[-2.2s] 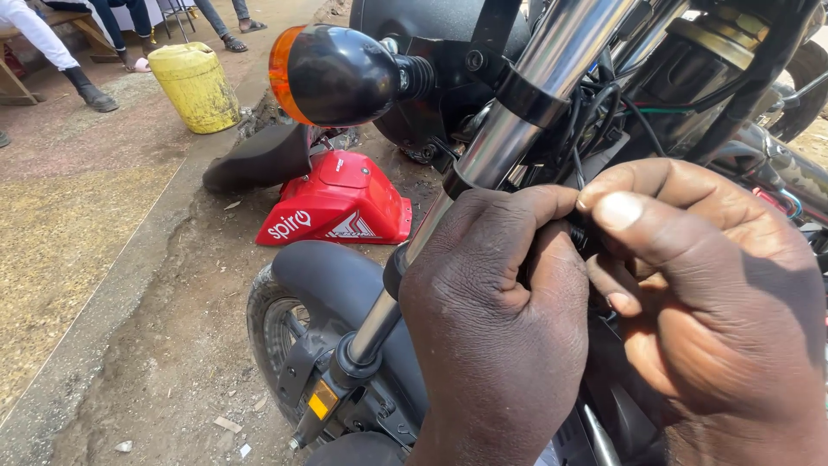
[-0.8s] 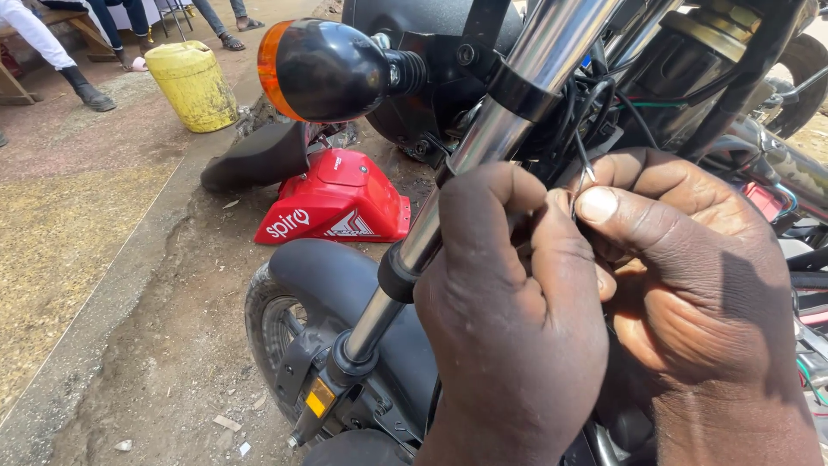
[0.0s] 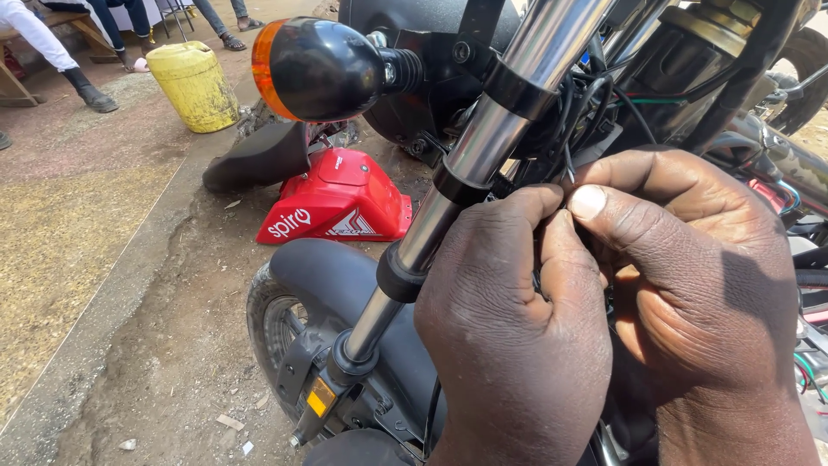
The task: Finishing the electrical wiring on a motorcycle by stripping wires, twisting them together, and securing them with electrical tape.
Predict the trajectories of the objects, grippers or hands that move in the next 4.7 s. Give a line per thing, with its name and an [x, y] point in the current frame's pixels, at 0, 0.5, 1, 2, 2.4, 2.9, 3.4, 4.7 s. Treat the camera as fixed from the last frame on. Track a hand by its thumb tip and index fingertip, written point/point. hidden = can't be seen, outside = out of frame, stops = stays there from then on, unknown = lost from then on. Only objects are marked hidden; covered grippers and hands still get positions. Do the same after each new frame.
thin black wires with stripped ends twisted together: [569, 185] [567, 191] [570, 186] [571, 197] [570, 199] [567, 196] [574, 198] [587, 175]
left hand: [551, 211]/[558, 203] [571, 209]/[565, 191] [558, 203]/[570, 201] [538, 229]/[567, 195] [547, 222]/[563, 196] [536, 221]/[562, 194] [542, 229]/[569, 197] [559, 225]/[575, 188]
right hand: [586, 198]/[579, 188] [578, 198]/[578, 183] [582, 191]/[586, 189] [592, 190]/[597, 204] [579, 198]/[588, 183] [578, 177]/[582, 196] [628, 219]/[629, 188] [586, 191]/[602, 188]

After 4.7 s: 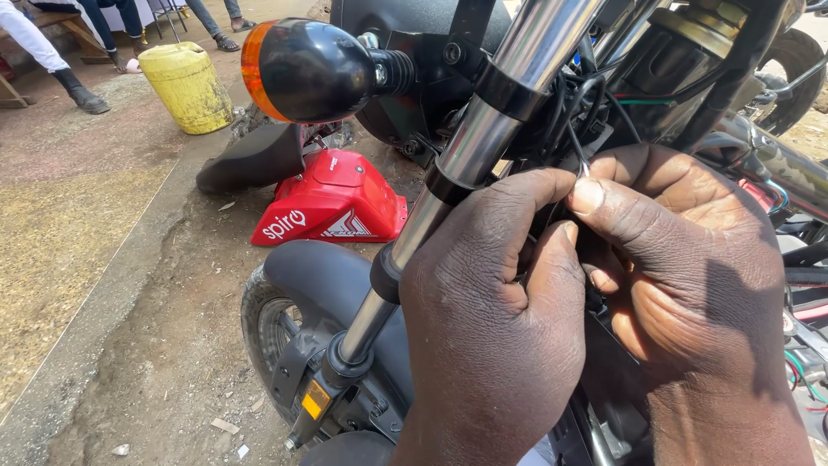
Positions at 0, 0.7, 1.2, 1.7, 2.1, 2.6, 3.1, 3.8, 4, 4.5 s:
thin black wires with stripped ends twisted together: [582, 173] [584, 173] [578, 181] [572, 178] [571, 189] [574, 181] [568, 192] [571, 191] [565, 194] [568, 179]
left hand: [555, 224]/[571, 187] [567, 194]/[571, 191] [561, 228]/[555, 204] [549, 210]/[553, 191] [547, 206]/[553, 200] [555, 198]/[578, 199] [548, 219]/[565, 199] [542, 207]/[564, 190] [536, 219]/[565, 195] [565, 203]/[564, 191]
right hand: [581, 190]/[597, 187] [594, 195]/[576, 194] [590, 194]/[587, 190] [587, 194]/[586, 186] [581, 195]/[576, 193] [581, 179]/[580, 193] [576, 181]/[582, 170] [590, 203]/[590, 203] [616, 214]/[578, 201] [609, 209]/[574, 179]

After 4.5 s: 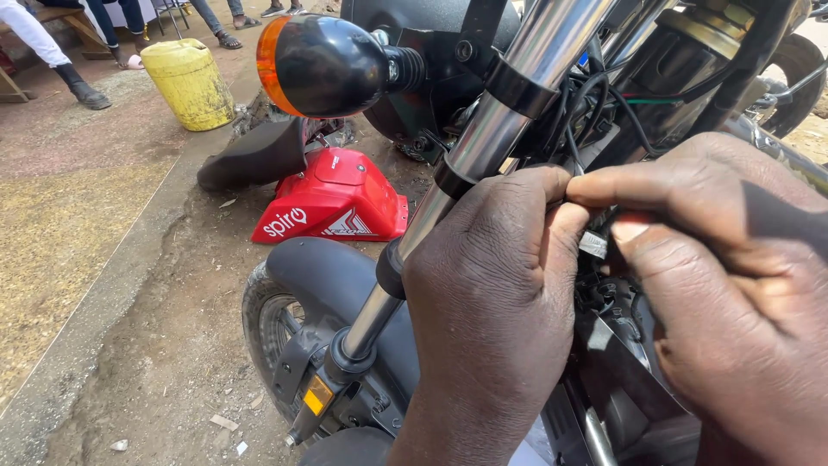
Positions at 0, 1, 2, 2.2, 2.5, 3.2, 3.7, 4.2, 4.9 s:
left hand: [572, 202]/[571, 190] [560, 197]/[572, 180] [566, 205]/[582, 202] [566, 203]/[578, 200] [574, 201]/[579, 195] [572, 204]/[578, 196] [561, 205]/[575, 197] [557, 207]/[576, 197] [552, 210]/[574, 190]
right hand: [615, 209]/[581, 179] [583, 183]/[587, 194] [629, 210]/[586, 184] [605, 181]/[594, 180] [607, 181]/[590, 165] [602, 186]/[594, 179] [603, 208]/[589, 183] [595, 168]/[600, 180] [623, 188]/[590, 183]

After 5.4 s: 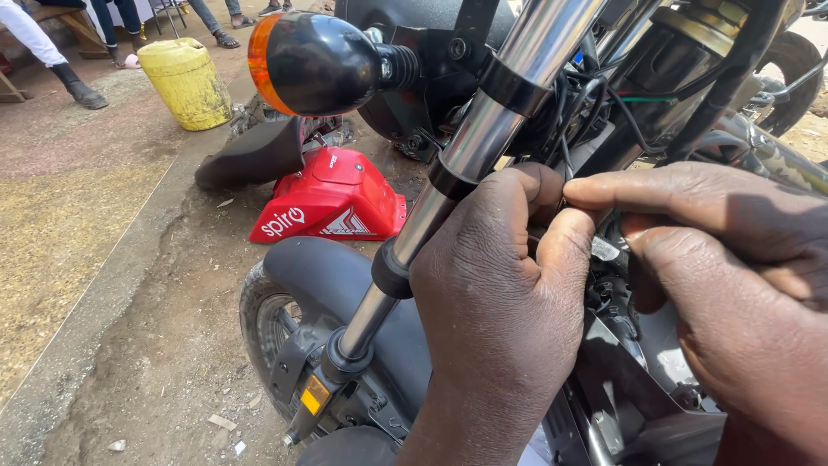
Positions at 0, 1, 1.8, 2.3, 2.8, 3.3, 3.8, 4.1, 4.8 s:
left hand: [561, 209]/[555, 199] [550, 197]/[569, 187] [557, 210]/[571, 198] [564, 220]/[575, 199] [558, 210]/[573, 189] [547, 215]/[569, 192] [548, 221]/[568, 193] [539, 211]/[567, 191] [551, 216]/[564, 198]
right hand: [644, 222]/[579, 181] [589, 183]/[590, 195] [612, 208]/[577, 186] [585, 201]/[588, 180] [577, 189]/[584, 180] [590, 199]/[600, 189] [588, 201]/[591, 198] [597, 208]/[571, 199] [587, 188]/[590, 182]

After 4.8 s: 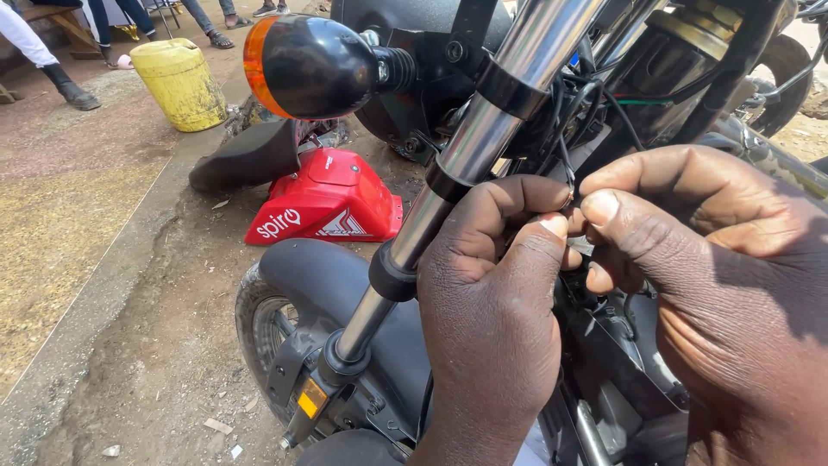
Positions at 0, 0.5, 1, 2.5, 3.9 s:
thin black wires with stripped ends twisted together: [572, 190] [569, 185] [553, 179] [565, 193] [558, 190]
left hand: [552, 219]/[565, 201] [543, 221]/[566, 203] [549, 224]/[544, 199] [555, 219]/[565, 197] [557, 209]/[559, 202]
right hand: [588, 191]/[591, 185] [569, 194]/[575, 198] [568, 188]/[562, 205] [597, 209]/[573, 183] [572, 182]/[572, 192]

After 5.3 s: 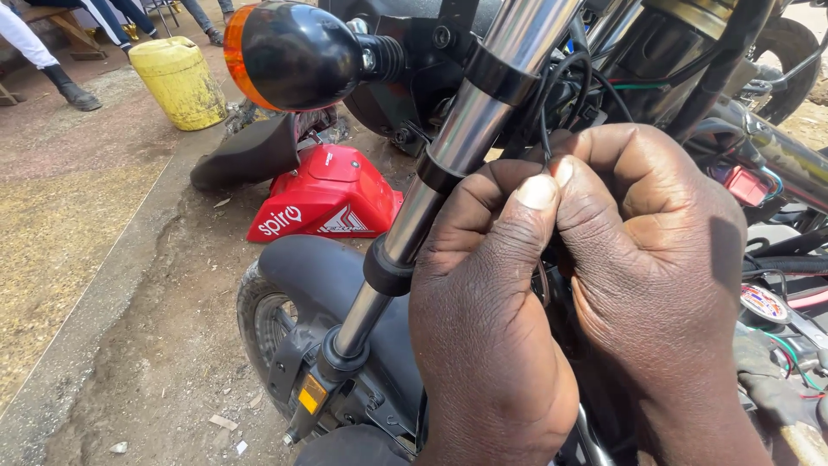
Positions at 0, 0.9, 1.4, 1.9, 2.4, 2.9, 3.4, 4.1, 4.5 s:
thin black wires with stripped ends twisted together: [547, 163] [556, 190] [551, 205] [546, 220] stops
roll of black electrical tape: [763, 307] [768, 307] [767, 305] outside outside outside outside outside outside
left hand: [544, 189]/[549, 189] [548, 209]/[548, 192] [675, 263]/[692, 221] outside outside/[801, 439] outside/[784, 439] outside outside/[759, 438] outside
right hand: [568, 165]/[562, 169] [802, 323]/[785, 299] [779, 317]/[776, 307] outside outside/[772, 424] outside/[766, 435] outside outside outside

